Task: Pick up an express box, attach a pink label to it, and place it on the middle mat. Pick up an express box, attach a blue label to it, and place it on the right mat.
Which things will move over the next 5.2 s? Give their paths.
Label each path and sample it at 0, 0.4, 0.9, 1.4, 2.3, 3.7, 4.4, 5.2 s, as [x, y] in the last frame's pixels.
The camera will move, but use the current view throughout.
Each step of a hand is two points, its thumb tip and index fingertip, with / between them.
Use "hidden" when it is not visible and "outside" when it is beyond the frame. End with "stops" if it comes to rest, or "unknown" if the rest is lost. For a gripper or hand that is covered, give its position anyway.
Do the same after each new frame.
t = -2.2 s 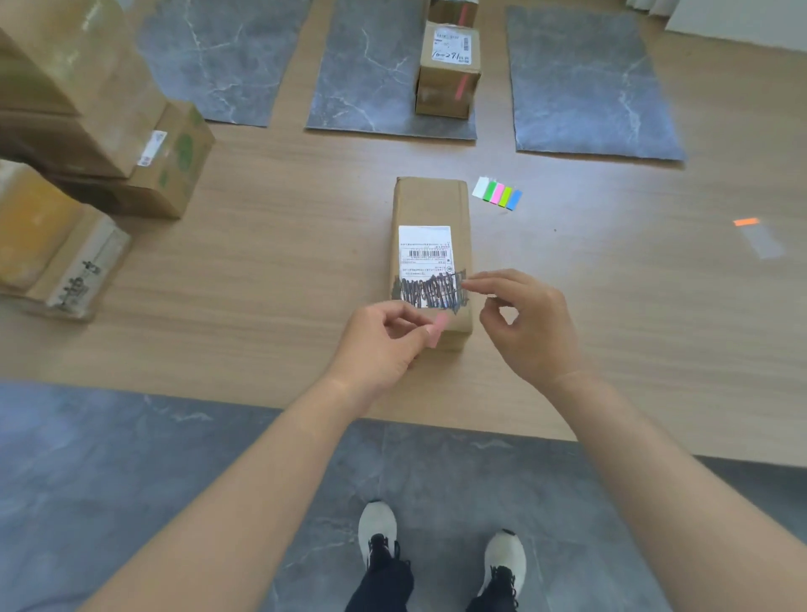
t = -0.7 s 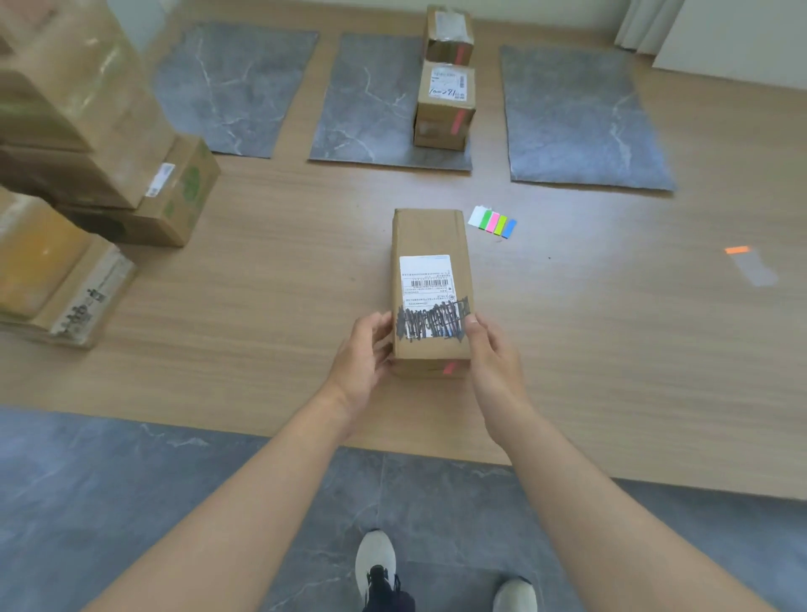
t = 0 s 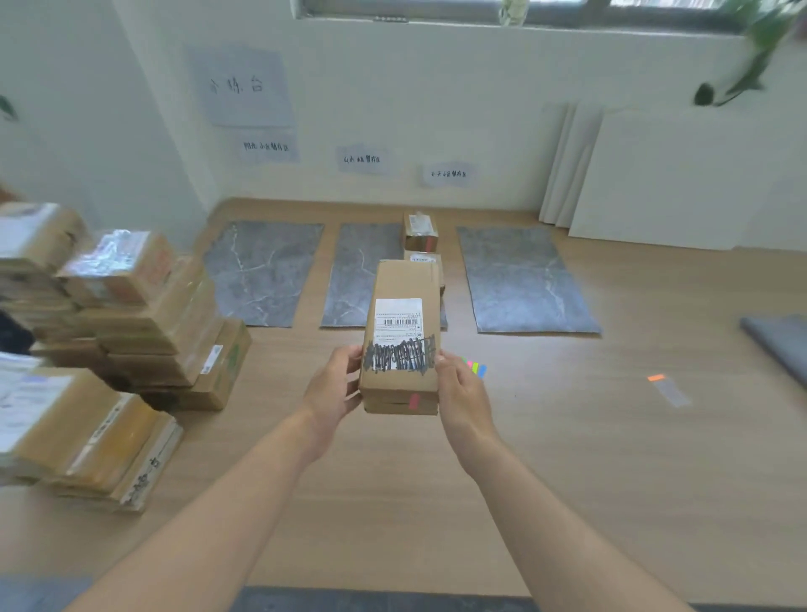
long cardboard box with black scribbled shipping label: [403, 334] [379, 267] [360, 231] [373, 235] [376, 243] stops
pink sticky label: [414, 401] [399, 312] [371, 262] hidden hidden [384, 261] stops
small cardboard box with purple-marked shipping label: [38, 416] [38, 416] [38, 416] [38, 416] [38, 416] [38, 416] [37, 420] [284, 396]
left hand: [355, 347]/[381, 349] [349, 278]/[369, 277] [342, 228]/[356, 234] [351, 232]/[362, 236] [339, 209]/[345, 216] outside outside [206, 383]/[243, 395]
right hand: [439, 358]/[417, 362] [406, 276]/[390, 271] [377, 238]/[372, 241] [374, 233]/[387, 240] [378, 212]/[381, 215] [64, 354]/[43, 371] [4, 422]/outside [303, 405]/[282, 402]

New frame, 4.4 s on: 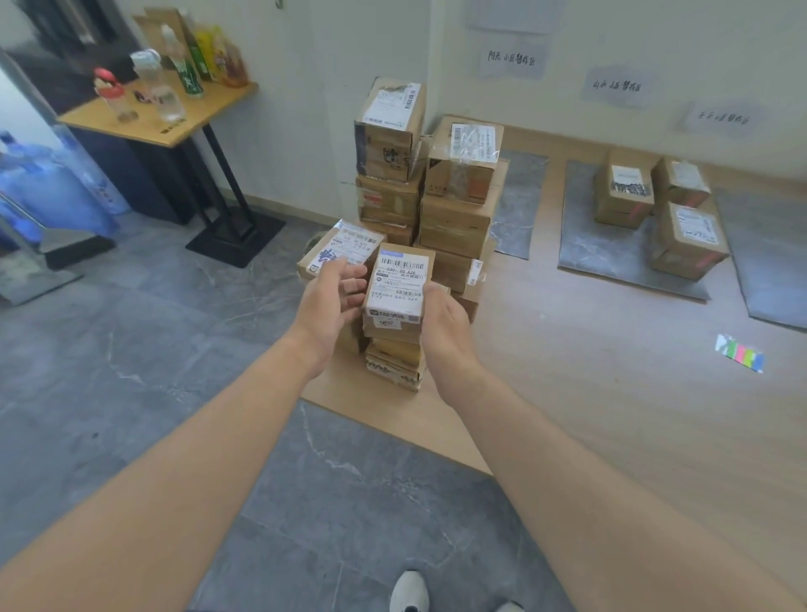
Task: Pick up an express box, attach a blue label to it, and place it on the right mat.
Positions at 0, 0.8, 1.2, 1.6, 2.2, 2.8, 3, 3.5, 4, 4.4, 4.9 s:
small cardboard box with purple-marked shipping label: [398, 291] [620, 331] [718, 389] [709, 405] [719, 411] stops
blue sticky label: hidden hidden hidden hidden hidden hidden hidden hidden hidden [770, 358] outside
left hand: [343, 261]/[368, 271] [611, 298]/[622, 320] [723, 367]/[730, 383] [713, 380]/[727, 395] [738, 323]/[743, 339] [773, 330]/[774, 345] [770, 331]/[770, 347] [766, 338]/[784, 352] [777, 353]/[770, 358] [770, 364]/[765, 366] [779, 373]/[762, 373]
right hand: [429, 287]/[403, 285] [707, 348]/[667, 339] outside/[772, 398] [773, 420]/[743, 416] [805, 383]/[788, 378] [764, 369]/[765, 362] [757, 369]/[761, 365] [765, 360]/[763, 364] [772, 361]/[771, 363] [780, 350]/[779, 352] outside

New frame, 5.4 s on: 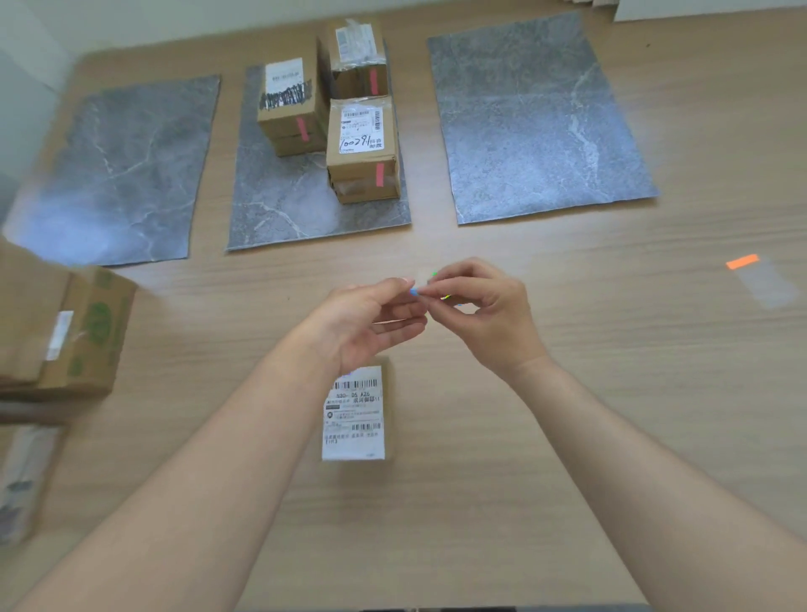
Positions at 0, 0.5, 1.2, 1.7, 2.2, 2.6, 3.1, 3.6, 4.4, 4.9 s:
small cardboard box with purple-marked shipping label: [357, 411] [357, 411] [357, 409] [362, 403] [351, 423] [347, 377] [446, 201] [462, 70] [454, 43] [454, 43]
blue sticky label: [415, 291] [350, 453] [386, 461] [380, 455] [366, 473] [371, 432] [479, 244] [485, 94] [467, 56] [467, 56]
left hand: [416, 286]/[419, 296] [336, 478]/[336, 479] [369, 481]/[373, 486] [363, 481]/[366, 476] [289, 464]/[326, 465] [256, 426]/[302, 408] [394, 203]/[442, 198] [437, 48]/[473, 34] [425, 26]/[443, 22] outside
right hand: [428, 299]/[426, 290] [406, 446]/[367, 428] [386, 483]/[381, 462] [386, 461]/[392, 455] [346, 457]/[381, 421] [372, 408]/[355, 380] [497, 200]/[484, 166] [497, 54]/[487, 44] [484, 29]/[472, 31] outside

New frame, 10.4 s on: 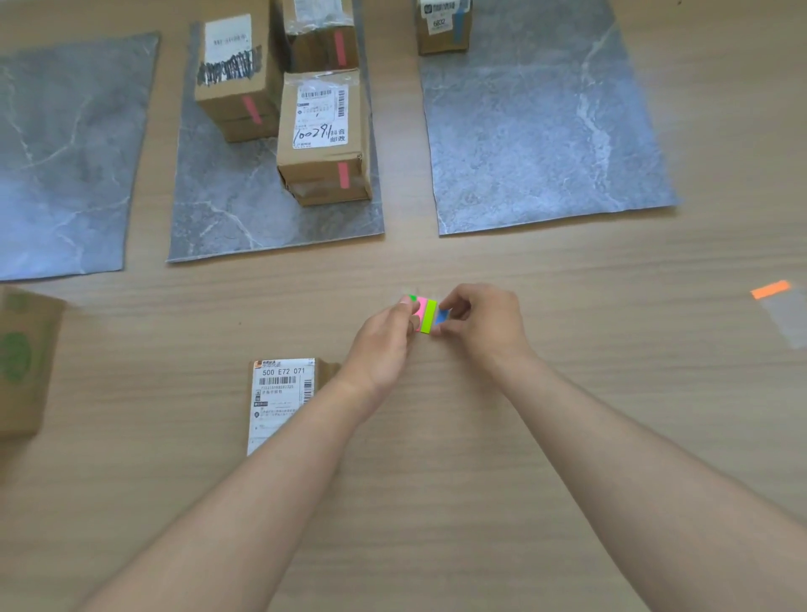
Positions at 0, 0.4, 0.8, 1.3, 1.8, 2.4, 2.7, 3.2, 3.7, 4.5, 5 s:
small yellow-taped cardboard box with white shipping label: [285, 401] [285, 401] [285, 401] [285, 401] [285, 401] [285, 401] [293, 408] [295, 401] [296, 400] [250, 413] [299, 290]
blue sticky label: hidden hidden [443, 316] [450, 262] [325, 397] [281, 522] [308, 502] [312, 496] [297, 484] [242, 520] [271, 516]
left hand: [416, 296]/[434, 314] [431, 350]/[439, 340] [443, 368]/[438, 320] [427, 309]/[433, 310] [328, 414]/[328, 413] [275, 523]/[277, 520] [301, 495]/[306, 498] [301, 492]/[299, 496] [285, 488]/[277, 497] [107, 513]/[170, 493] outside/[128, 401]
right hand: [430, 334]/[441, 314] [445, 322]/[440, 319] [449, 300]/[444, 303] [458, 273]/[460, 266] [348, 428]/[340, 418] [335, 496]/[285, 452] [305, 503]/[305, 468] [305, 487]/[309, 457] [306, 479]/[309, 462] [264, 483]/[249, 446] [351, 445]/[318, 331]

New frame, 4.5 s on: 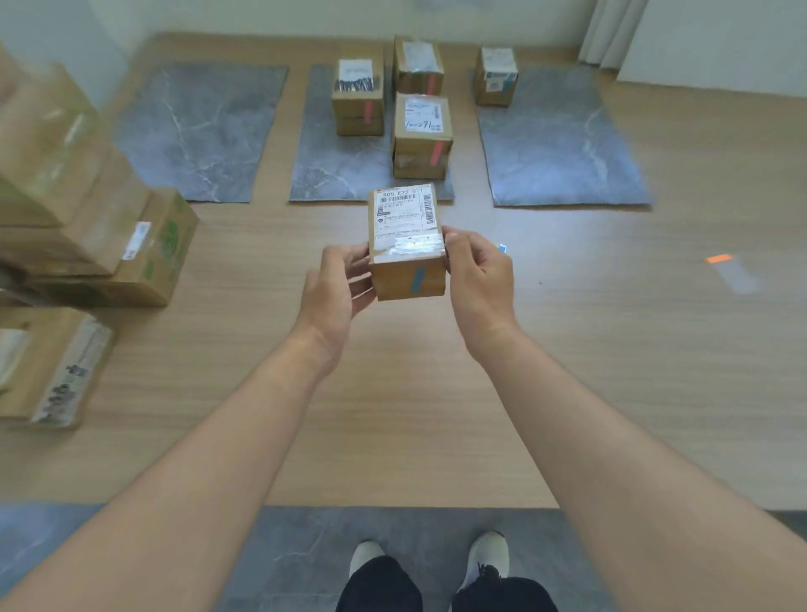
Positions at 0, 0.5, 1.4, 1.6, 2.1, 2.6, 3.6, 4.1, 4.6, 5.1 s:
small yellow-taped cardboard box with white shipping label: [407, 240] [529, 90] [527, 92] [513, 103] [503, 117] stops
blue sticky label: [417, 280] [555, 120] [545, 100] [541, 98] [531, 95] hidden hidden hidden hidden hidden
left hand: [344, 250]/[385, 245] [481, 31]/[527, 54] [523, 74]/[551, 73] [506, 86]/[527, 88] [504, 78]/[517, 78] outside outside outside outside outside
right hand: [451, 238]/[427, 234] [614, 57]/[578, 57] [561, 89]/[549, 76] [544, 98]/[533, 84] [547, 81]/[537, 81] outside outside outside outside outside

